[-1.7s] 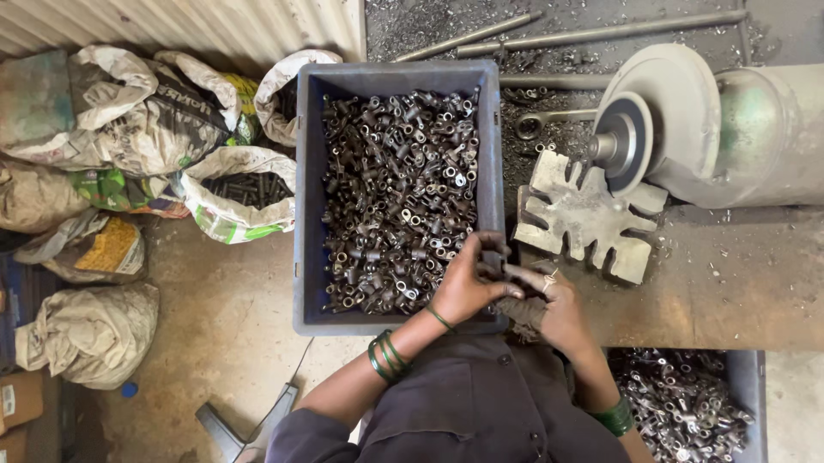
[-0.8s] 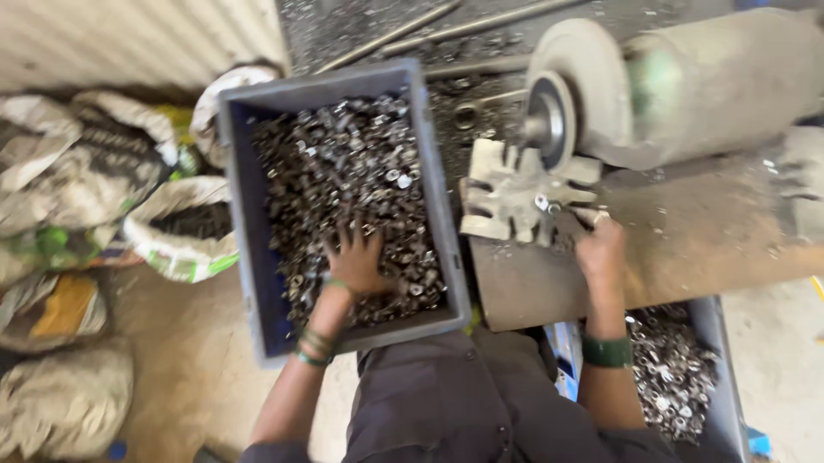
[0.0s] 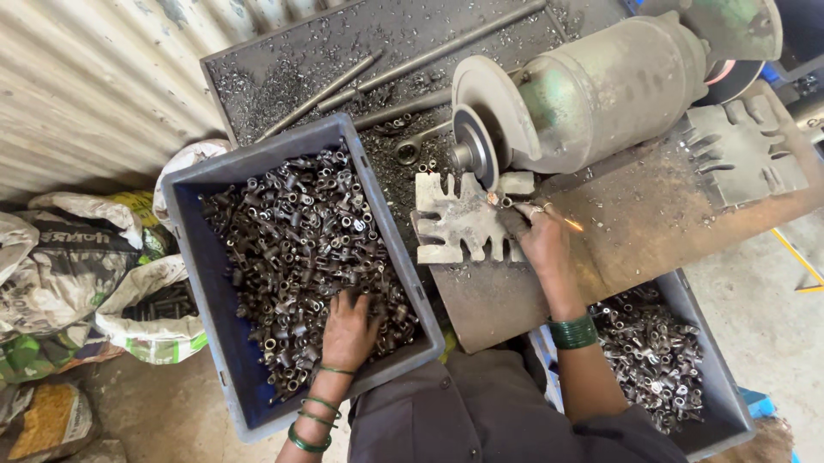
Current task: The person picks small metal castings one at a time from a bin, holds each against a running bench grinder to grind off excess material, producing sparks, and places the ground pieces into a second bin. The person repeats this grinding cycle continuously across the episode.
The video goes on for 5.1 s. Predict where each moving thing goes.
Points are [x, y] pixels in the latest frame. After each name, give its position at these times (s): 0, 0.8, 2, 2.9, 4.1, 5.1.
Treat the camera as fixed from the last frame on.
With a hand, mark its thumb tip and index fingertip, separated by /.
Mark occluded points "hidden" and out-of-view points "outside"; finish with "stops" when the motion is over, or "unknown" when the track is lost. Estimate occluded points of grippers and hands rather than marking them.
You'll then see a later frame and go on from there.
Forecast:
small metal casting: hidden [345, 308] [484, 219] [495, 201] hidden hidden
small metal casting: hidden hidden hidden hidden [470, 300] [510, 206]
left hand: [379, 315]/[366, 294] [359, 316]/[354, 293] [372, 326]/[356, 285] [375, 284]/[360, 261] [460, 306]/[456, 295] [376, 306]/[376, 273]
right hand: [504, 214]/[514, 201] [501, 221]/[508, 206] [489, 232]/[498, 222] [503, 210]/[513, 199] [480, 297]/[474, 281] [517, 218]/[525, 206]

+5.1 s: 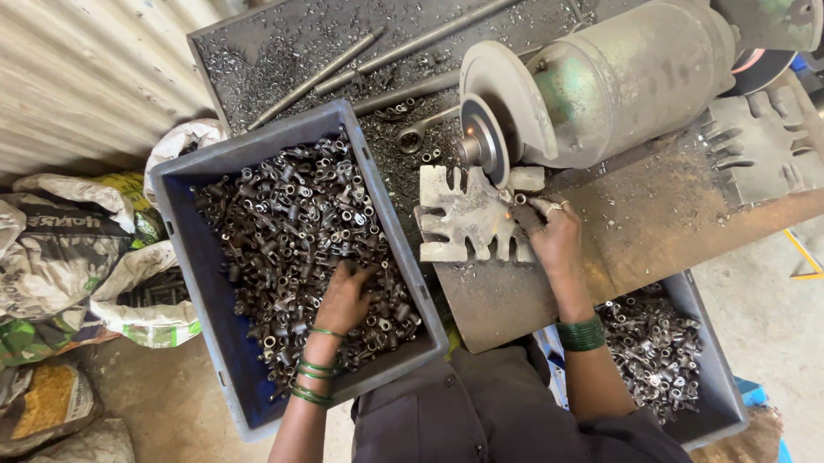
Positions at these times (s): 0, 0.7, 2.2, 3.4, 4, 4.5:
small metal casting: hidden hidden hidden [482, 300] [523, 200] [513, 185]
left hand: [374, 297]/[374, 263] [355, 280]/[358, 269] [303, 332]/[286, 311] [472, 282]/[457, 291] [312, 321]/[301, 308] [315, 322]/[302, 313]
right hand: [520, 210]/[529, 197] [518, 205]/[528, 195] [508, 205]/[521, 193] [494, 320]/[491, 290] [524, 216]/[536, 203] [515, 197]/[527, 186]

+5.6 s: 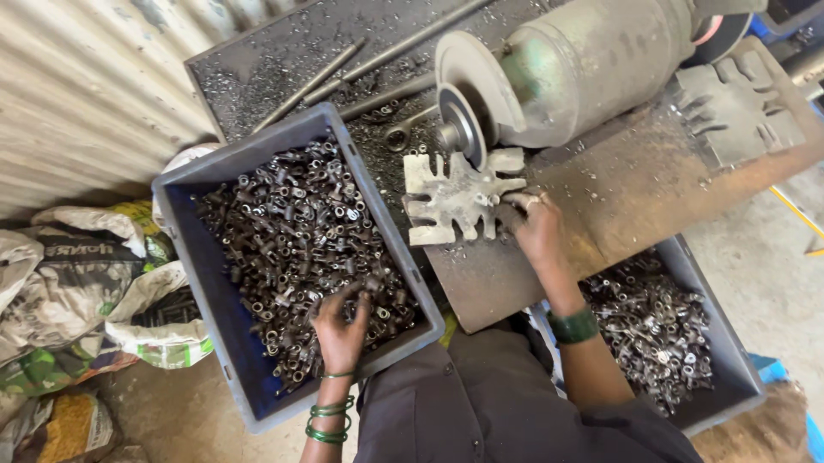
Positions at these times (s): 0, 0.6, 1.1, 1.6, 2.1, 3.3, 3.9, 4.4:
small metal casting: hidden hidden hidden hidden [467, 285] [491, 171] [506, 177] hidden
left hand: [364, 297]/[357, 285] [356, 296]/[353, 283] [425, 253]/[397, 215] [416, 250]/[401, 223] [458, 266]/[458, 258] [292, 344]/[278, 333] [277, 345]/[268, 330] [297, 317]/[299, 320]
right hand: [501, 209]/[506, 196] [511, 212]/[518, 199] [492, 235]/[512, 198] [495, 238]/[518, 204] [459, 301]/[461, 272] [497, 181]/[509, 170] [505, 192]/[519, 184] [608, 287]/[616, 278]

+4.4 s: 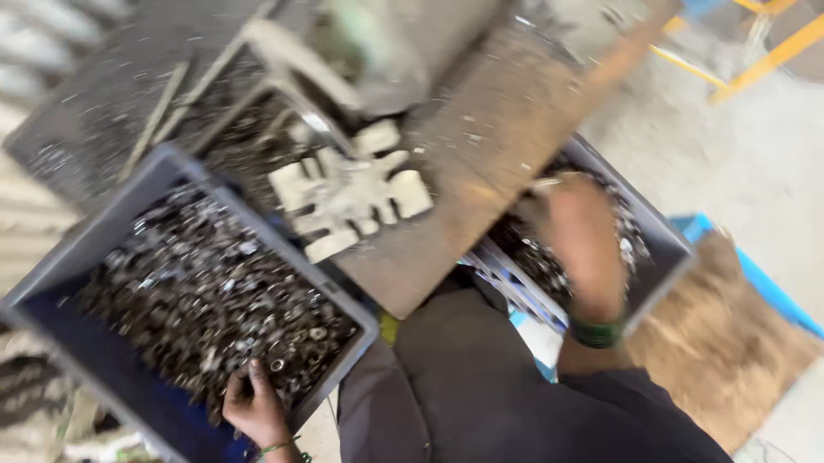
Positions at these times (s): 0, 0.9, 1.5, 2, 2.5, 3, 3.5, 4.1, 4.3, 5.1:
small metal casting: [247, 381] [387, 168] [387, 162] [384, 157] [378, 156] [384, 162] [392, 152] hidden hidden hidden
handful of metal castings: hidden hidden hidden hidden [269, 352] [275, 372] [282, 340] [299, 341] [305, 335] [327, 335]
left hand: [252, 358]/[257, 360] [318, 363]/[281, 346] [320, 366]/[286, 358] [324, 365]/[284, 352] [311, 361]/[289, 351] [243, 380]/[252, 361] [262, 346]/[260, 319] [276, 337]/[279, 309] [285, 327]/[293, 304] [320, 324]/[328, 302]
right hand: [520, 217]/[525, 205] [393, 182]/[405, 164] [396, 176]/[403, 158] [395, 165]/[400, 146] [388, 165]/[397, 148] [389, 171]/[395, 158] [394, 166]/[408, 156] [584, 195]/[594, 176] [491, 251]/[484, 227] [341, 320]/[328, 301]

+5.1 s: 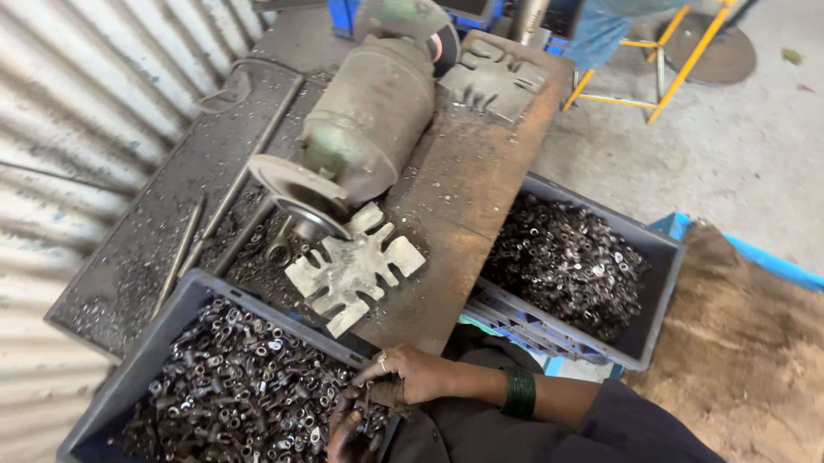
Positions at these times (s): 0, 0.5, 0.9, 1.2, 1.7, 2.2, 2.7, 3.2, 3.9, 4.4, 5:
handful of metal castings: [364, 422] [388, 391] [389, 397] [374, 392] [369, 392] [372, 391] [337, 390] [312, 461] [279, 451] hidden hidden
small metal casting: hidden [391, 359] [390, 366] [388, 248] [385, 232] [378, 228] [389, 222] hidden hidden hidden hidden
left hand: [354, 411]/[359, 388] [382, 384]/[380, 370] [392, 380]/[384, 369] [361, 393]/[364, 375] [371, 400]/[356, 373] [382, 401]/[357, 375] [345, 399]/[316, 383] outside/[279, 462] [285, 438]/[273, 443] [328, 396]/[266, 396] [307, 426]/[282, 400]
right hand: [374, 396]/[357, 381] [404, 353]/[394, 341] [401, 364]/[390, 351] [401, 253]/[395, 243] [394, 237]/[397, 224] [386, 230]/[390, 219] [392, 232]/[393, 220] [493, 212]/[477, 202] [368, 338]/[362, 333] [373, 375]/[367, 368] [366, 395]/[356, 388]

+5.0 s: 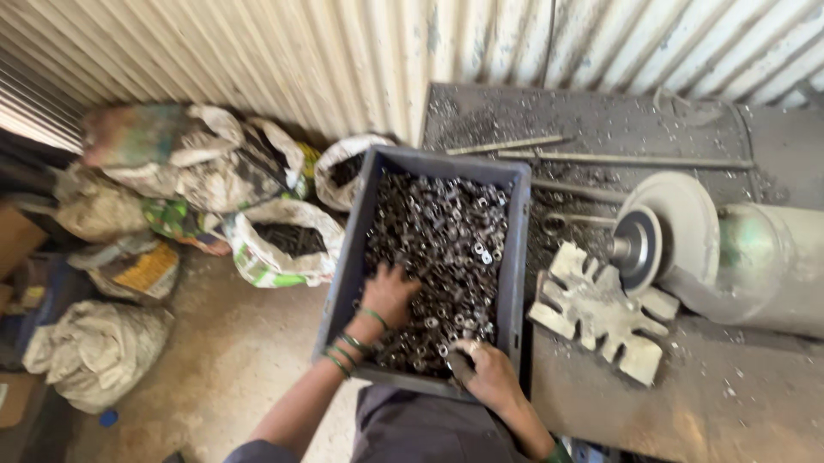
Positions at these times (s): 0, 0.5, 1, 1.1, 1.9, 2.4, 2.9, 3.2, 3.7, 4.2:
handful of metal castings: hidden [404, 286] [425, 326] [447, 337] [437, 361] [395, 327] [492, 349] [493, 355] [495, 366] [503, 359]
small bunch of metal castings: hidden hidden hidden hidden [506, 343] [680, 399] [648, 372] [647, 377] [660, 379] [687, 398]
left hand: [405, 310]/[419, 281] [410, 293]/[414, 265] [419, 290]/[426, 294] [449, 314]/[456, 311] [432, 326]/[444, 334] [401, 301]/[398, 299] [503, 355]/[498, 299] [502, 369]/[506, 314] [506, 383]/[512, 322] [501, 353]/[517, 339]
right hand: [451, 358]/[453, 347] [444, 354]/[446, 346] [456, 348]/[463, 323] [467, 350]/[475, 319] [531, 339]/[519, 327] [668, 389]/[678, 375] [632, 359]/[651, 354] [630, 364]/[646, 359] [639, 371]/[653, 365] [664, 387]/[683, 377]

